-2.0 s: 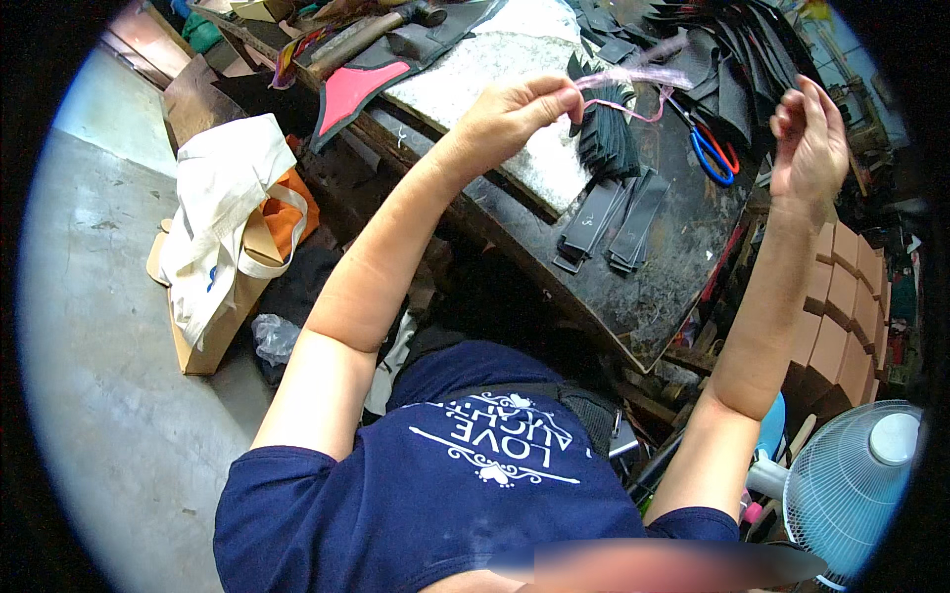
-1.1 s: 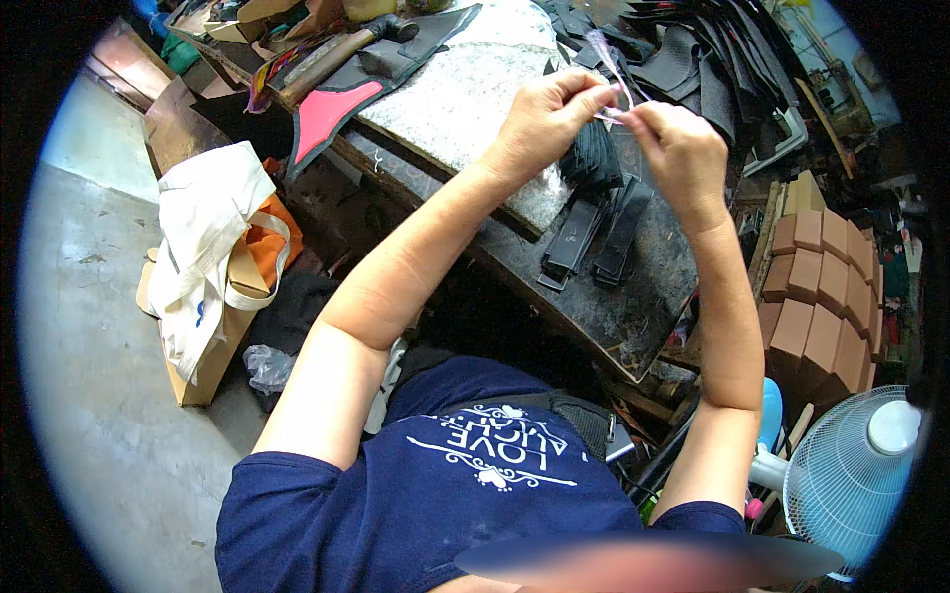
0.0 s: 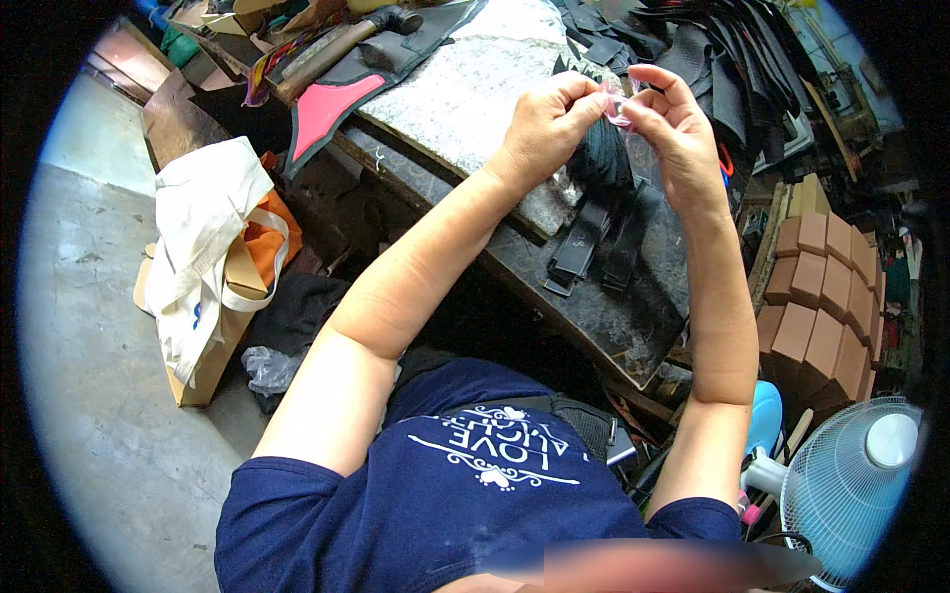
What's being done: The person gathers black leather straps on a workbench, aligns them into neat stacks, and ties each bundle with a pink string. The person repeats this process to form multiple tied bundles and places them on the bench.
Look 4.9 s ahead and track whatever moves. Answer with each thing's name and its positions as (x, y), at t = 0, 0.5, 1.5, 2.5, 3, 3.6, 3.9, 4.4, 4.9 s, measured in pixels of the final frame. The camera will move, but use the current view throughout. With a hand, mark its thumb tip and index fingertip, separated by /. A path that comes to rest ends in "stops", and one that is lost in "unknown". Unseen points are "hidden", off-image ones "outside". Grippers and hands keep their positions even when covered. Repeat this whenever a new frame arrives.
pink string: (616, 104) (590, 90) (625, 110) (608, 103) (625, 109) (579, 120) (583, 123) (541, 91) (527, 89)
left hand: (604, 102)/(606, 107) (591, 96)/(603, 106) (617, 110)/(605, 102) (598, 97)/(609, 107) (601, 86)/(607, 93) (448, 46)/(460, 51) (443, 51)/(452, 57) (410, 12)/(421, 20) (568, 222)/(566, 210)
right hand: (629, 104)/(626, 69) (613, 115)/(604, 92) (628, 102)/(614, 98) (600, 112)/(606, 87) (656, 92)/(649, 76) (638, 133)/(643, 134) (647, 144)/(651, 144) (637, 111)/(640, 102) (633, 216)/(657, 218)

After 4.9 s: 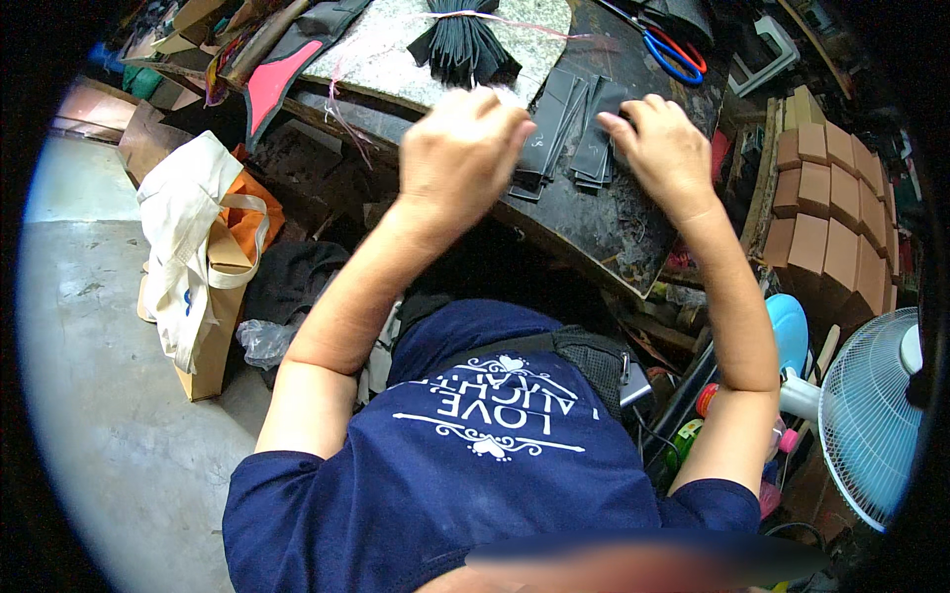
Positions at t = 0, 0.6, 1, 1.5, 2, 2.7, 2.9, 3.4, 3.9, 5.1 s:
stack of black leather straps: (597, 138) (611, 115) (559, 124) (567, 124) (557, 116) (583, 146) (594, 152) (620, 160) (623, 158) (620, 142)
left hand: (524, 126)/(520, 116) (549, 164)/(549, 143) (530, 158)/(532, 116) (599, 190)/(555, 124) (595, 190)/(569, 132) (605, 211)/(595, 154) (596, 218)/(596, 159) (596, 175)/(620, 124) (601, 177)/(624, 117) (578, 142)/(595, 110)
right hand: (601, 117)/(631, 119) (602, 95)/(614, 82) (552, 116)/(573, 110) (576, 116)/(586, 106) (569, 132)/(584, 107) (586, 157)/(598, 101) (595, 163)/(603, 95) (636, 183)/(642, 122) (623, 180)/(633, 124) (594, 153)/(606, 116)

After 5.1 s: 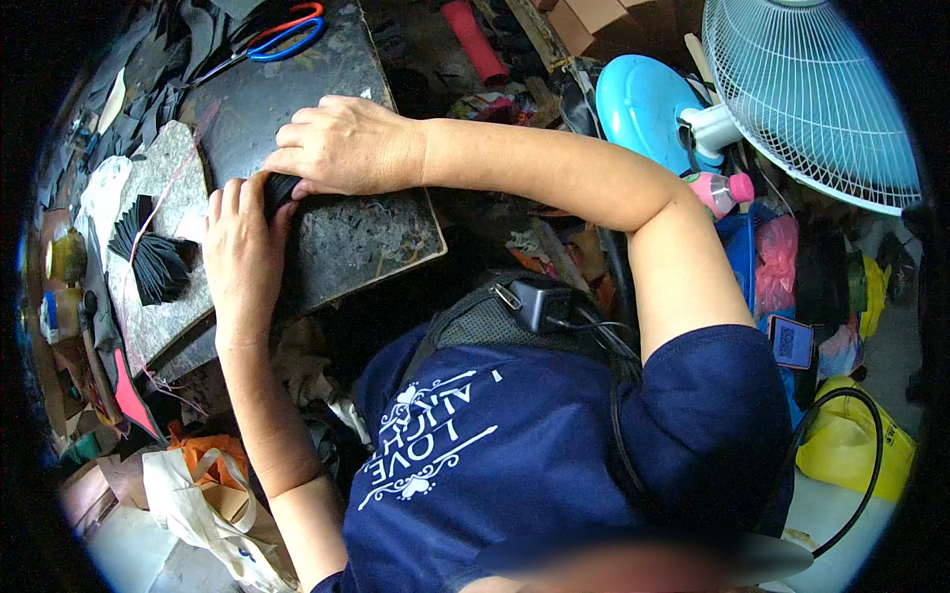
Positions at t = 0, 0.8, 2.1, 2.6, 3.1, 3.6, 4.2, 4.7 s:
pink string: (141, 237) (141, 237) (156, 339) (154, 226) (158, 234) (154, 247) stops
bundle of black leather straps: (150, 252) (150, 252) (174, 238) (176, 205) (174, 213) (168, 233) stops
stack of black leather straps: (279, 187) (266, 137) hidden hidden hidden (260, 144) stops
left hand: (282, 204)/(261, 172) (304, 157)/(280, 140) (239, 128)/(250, 108) (233, 122)/(248, 89) (237, 124)/(249, 92) (244, 124)/(248, 109) (258, 130)/(260, 119) (258, 135)/(267, 122)
right hand: (298, 196)/(271, 166) (286, 165)/(282, 126) (128, 259)/(136, 221) (161, 212)/(160, 176) (169, 227)/(152, 176) (142, 178)/(129, 158) (268, 69)/(263, 82) (258, 98)/(258, 87)

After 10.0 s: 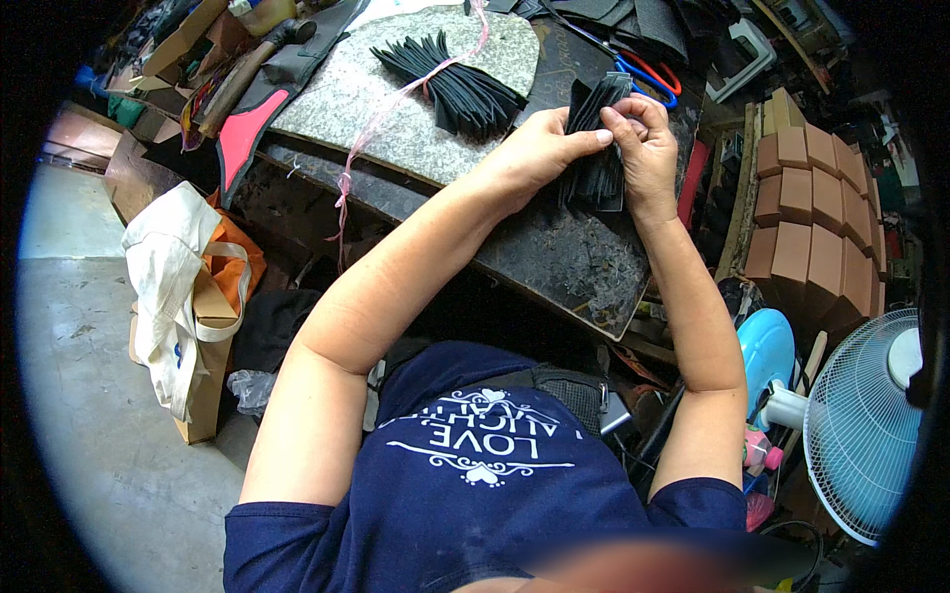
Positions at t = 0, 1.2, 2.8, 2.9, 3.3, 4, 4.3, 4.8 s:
stack of black leather straps: (595, 144) (601, 147) (589, 88) (588, 88) (616, 183) (607, 175) (610, 173) (600, 180)
left hand: (609, 135)/(614, 137) (617, 150)/(609, 141) (599, 103)/(599, 74) (599, 103)/(598, 74) (603, 170)/(589, 56) (591, 199)/(598, 139) (586, 191)/(597, 143) (581, 192)/(593, 153)
right hand: (603, 113)/(612, 109) (607, 112)/(621, 112) (601, 145)/(628, 79) (603, 144)/(628, 77) (642, 196)/(617, 151) (606, 202)/(641, 115) (610, 235)/(638, 117) (601, 198)/(604, 149)

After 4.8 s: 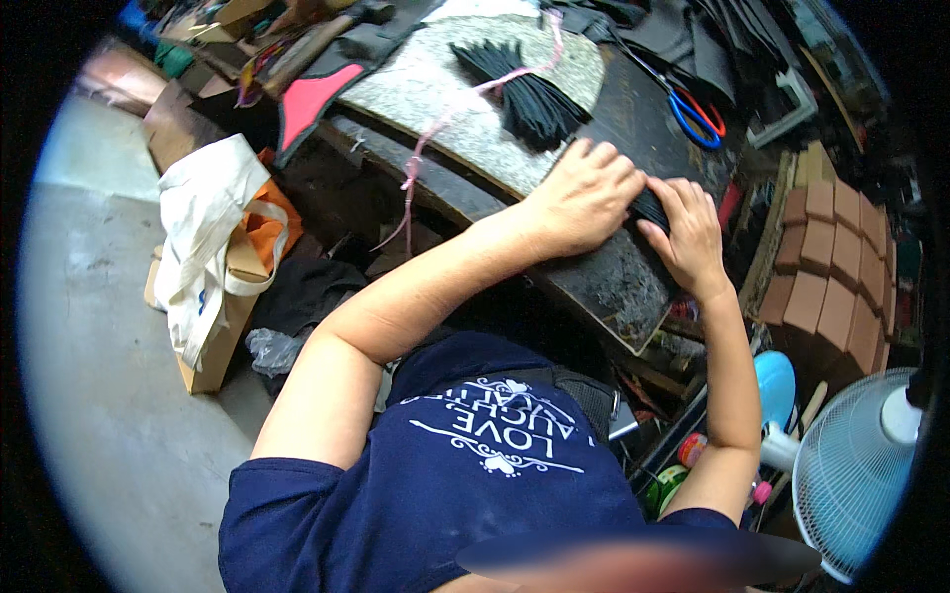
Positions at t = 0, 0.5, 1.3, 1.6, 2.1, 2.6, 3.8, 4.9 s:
pink string: (493, 83) (493, 83) (461, 96) (473, 94) (470, 83) (519, 65) (532, 32) (517, 48)
stack of black leather straps: (643, 205) (580, 127) (533, 82) (542, 89) (528, 101) (515, 98) stops
left hand: (622, 213)/(639, 179) (570, 125)/(572, 58) (525, 41)/(533, 5) (531, 49)/(531, 38) (517, 29)/(521, 17) (514, 89)/(498, 85) (527, 60)/(516, 57) (509, 48)/(495, 43)
right hand: (640, 222)/(649, 176) (607, 135)/(591, 125) (549, 68)/(546, 56) (555, 46)/(570, 80) (500, 65)/(506, 53) (499, 56)/(498, 48) outside/(538, 24) (520, 49)/(510, 35)

